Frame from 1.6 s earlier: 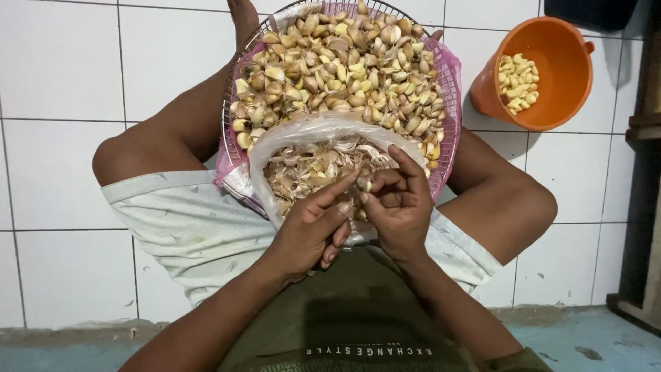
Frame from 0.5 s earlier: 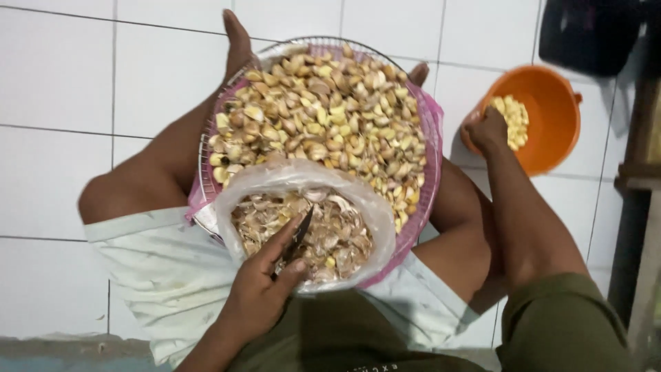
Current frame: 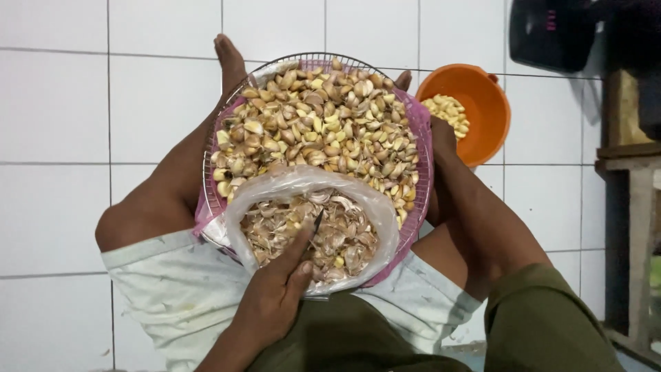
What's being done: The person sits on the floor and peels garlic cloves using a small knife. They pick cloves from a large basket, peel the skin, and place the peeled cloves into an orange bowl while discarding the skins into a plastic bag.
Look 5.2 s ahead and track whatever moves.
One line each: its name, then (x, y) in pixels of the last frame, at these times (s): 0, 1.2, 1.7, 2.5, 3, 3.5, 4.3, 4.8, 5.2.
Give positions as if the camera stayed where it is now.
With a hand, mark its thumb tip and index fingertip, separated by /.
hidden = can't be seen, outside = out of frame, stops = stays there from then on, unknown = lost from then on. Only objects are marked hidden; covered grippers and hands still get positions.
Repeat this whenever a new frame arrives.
small black-bladed knife: (315, 226) (328, 252) (345, 270) (314, 224) (343, 252) (323, 241) (317, 243) (330, 243) (322, 232)
garlic clove: hidden (388, 214) (374, 225) (352, 240) (346, 237) (344, 237) (395, 207) hidden hidden
left hand: (309, 268)/(308, 224) (312, 271)/(306, 240) (325, 296)/(338, 252) (299, 255)/(306, 217) (323, 275)/(331, 242) (313, 262)/(319, 228) (307, 267)/(314, 225) (313, 272)/(328, 234) (307, 276)/(318, 232)
right hand: (422, 120)/(417, 127) (391, 212)/(401, 193) (360, 243)/(355, 220) (354, 249)/(353, 219) (355, 244)/(354, 224) (344, 245)/(350, 217) (394, 220)/(406, 187) (336, 127)/(328, 120) (345, 135)/(344, 124)

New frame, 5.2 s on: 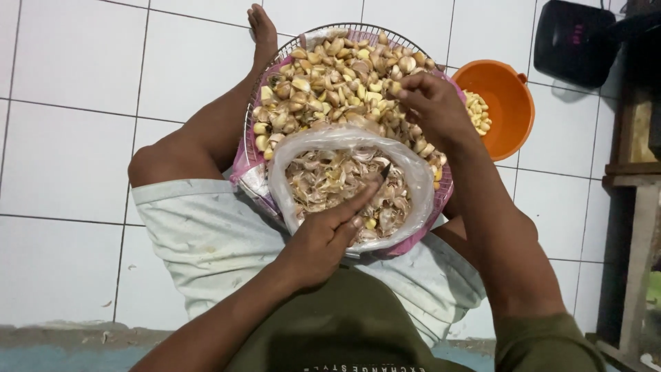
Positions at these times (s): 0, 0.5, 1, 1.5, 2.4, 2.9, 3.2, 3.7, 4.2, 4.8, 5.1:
small black-bladed knife: (380, 178) (379, 194) (365, 190) (375, 198) (353, 174) (360, 185) (375, 194) hidden hidden (388, 199) (385, 198)
garlic clove: (396, 89) (381, 173) (382, 186) (382, 188) (382, 191) (525, 120) hidden hidden hidden hidden hidden
garlic clove: hidden hidden hidden hidden hidden hidden hidden hidden (433, 82) (387, 179) (385, 182)
left hand: (360, 219)/(375, 178) (373, 213)/(375, 160) (353, 215)/(358, 175) (367, 215)/(377, 175) (344, 202)/(343, 166) (353, 212)/(342, 168) (369, 221)/(347, 163) (396, 367)/(378, 284) (399, 329)/(393, 241) (372, 227)/(375, 177) (366, 222)/(373, 184)
right hand: (400, 99)/(398, 89) (386, 188)/(390, 169) (383, 199)/(386, 179) (379, 203)/(383, 191) (391, 198)/(383, 174) (531, 109)/(554, 92) (431, 106)/(429, 98) (394, 95)/(396, 91) (438, 87)/(442, 74) (393, 188)/(387, 165) (389, 191)/(388, 169)

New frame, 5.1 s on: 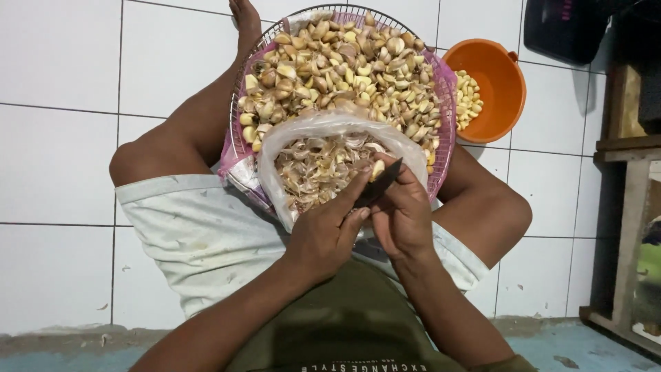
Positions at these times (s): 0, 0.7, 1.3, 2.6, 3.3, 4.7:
small black-bladed knife: (377, 186) (365, 171) (371, 168) (348, 150) (372, 185) (354, 178)
garlic clove: (377, 169) (372, 177) (375, 183) (377, 194) (381, 184) (439, 125)
left hand: (359, 212)/(364, 173) (357, 201)/(358, 167) (357, 203)/(362, 169) (345, 191)/(342, 151) (355, 208)/(367, 176) (341, 204)/(350, 170)
right hand: (382, 179)/(380, 156) (371, 187)/(380, 181) (386, 185)/(377, 171) (382, 201)/(379, 175) (382, 192)/(381, 173) (456, 109)/(446, 109)

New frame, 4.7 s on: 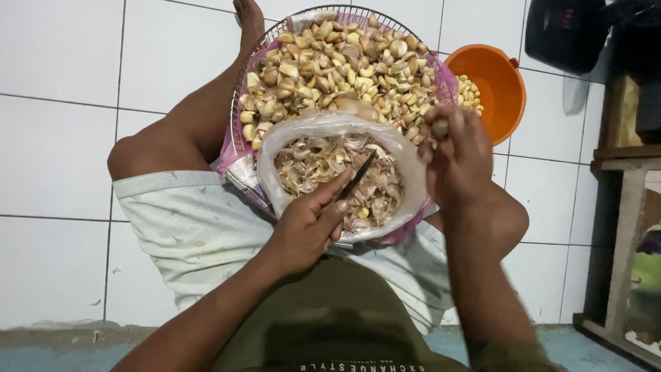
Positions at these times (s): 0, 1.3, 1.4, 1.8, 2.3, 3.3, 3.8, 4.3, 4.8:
small black-bladed knife: (354, 179) (373, 189) (366, 185) (369, 192) (366, 188) (362, 187) (352, 170) (364, 185) (365, 173)
garlic clove: hidden hidden hidden (372, 178) hidden hidden (379, 193) hidden hidden
left hand: (340, 204)/(350, 170) (356, 214)/(364, 181) (352, 209)/(360, 176) (353, 220)/(359, 173) (353, 212)/(360, 178) (349, 208)/(359, 179) (343, 200)/(349, 167) (353, 213)/(359, 162) (342, 213)/(360, 174)
right hand: (457, 112)/(448, 112) (378, 180)/(368, 166) (372, 183)/(362, 175) (380, 180)/(373, 163) (374, 190)/(371, 177) (368, 197)/(373, 186) (387, 196)/(375, 172) (371, 80)/(370, 72) (382, 80)/(390, 80)

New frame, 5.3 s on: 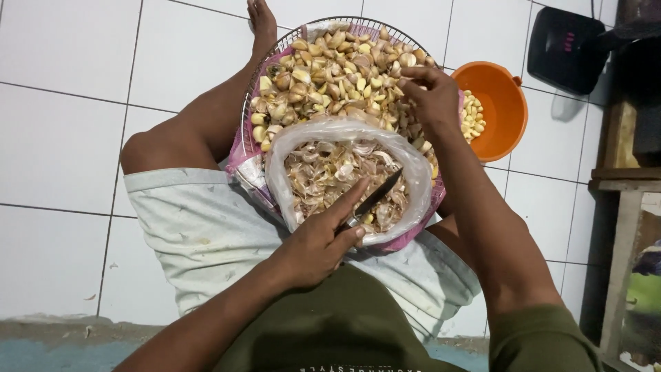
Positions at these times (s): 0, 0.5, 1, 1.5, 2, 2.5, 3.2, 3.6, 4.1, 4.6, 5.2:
small black-bladed knife: (376, 195) (363, 184) (393, 182) (377, 180) (377, 190) (375, 178) (372, 176) (373, 170) (360, 170) (394, 182) (363, 165)
garlic clove: (394, 114) (400, 146) (407, 182) (397, 190) (390, 181) (380, 203) (543, 133) hidden hidden hidden hidden
left hand: (362, 229)/(367, 174) (350, 217)/(355, 170) (376, 212)/(377, 150) (361, 207)/(370, 169) (363, 220)/(361, 170) (361, 213)/(369, 176) (363, 212)/(363, 170) (363, 208)/(366, 172) (352, 205)/(350, 160) (378, 212)/(381, 159) (353, 199)/(356, 159)
right hand: (402, 83)/(401, 76) (382, 87)/(386, 85) (376, 178)/(391, 159) (377, 194)/(387, 181) (389, 181)/(391, 175) (381, 202)/(382, 191) (584, 112)/(564, 105) (413, 87)/(409, 76) (374, 89)/(373, 91) (388, 179)/(399, 175) (389, 153)/(399, 145)

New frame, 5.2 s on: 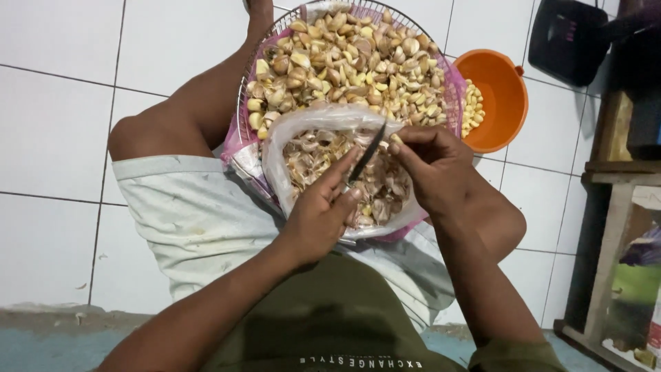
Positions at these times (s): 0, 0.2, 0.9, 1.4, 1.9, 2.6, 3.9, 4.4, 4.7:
small black-bladed knife: (366, 155) (378, 157) (382, 158) (373, 174) (357, 179) (390, 185) (378, 179) (379, 175) (366, 174)
garlic clove: (395, 141) (378, 148) hidden hidden hidden hidden hidden hidden hidden
garlic clove: hidden hidden hidden hidden hidden hidden (375, 203) (376, 187) (385, 181)
left hand: (355, 190)/(358, 148) (359, 191)/(362, 141) (361, 202)/(374, 163) (361, 207)/(367, 163) (353, 209)/(362, 161) (362, 215)/(373, 178) (356, 213)/(368, 176) (355, 205)/(370, 173) (350, 203)/(366, 172)
right hand: (392, 143)/(402, 135) (376, 156)/(389, 153) (398, 75)/(399, 72) (368, 78)/(367, 80) (379, 77)/(383, 73) (393, 175)/(381, 158) (382, 190)/(381, 182) (376, 192)/(384, 178) (385, 187)/(393, 173)

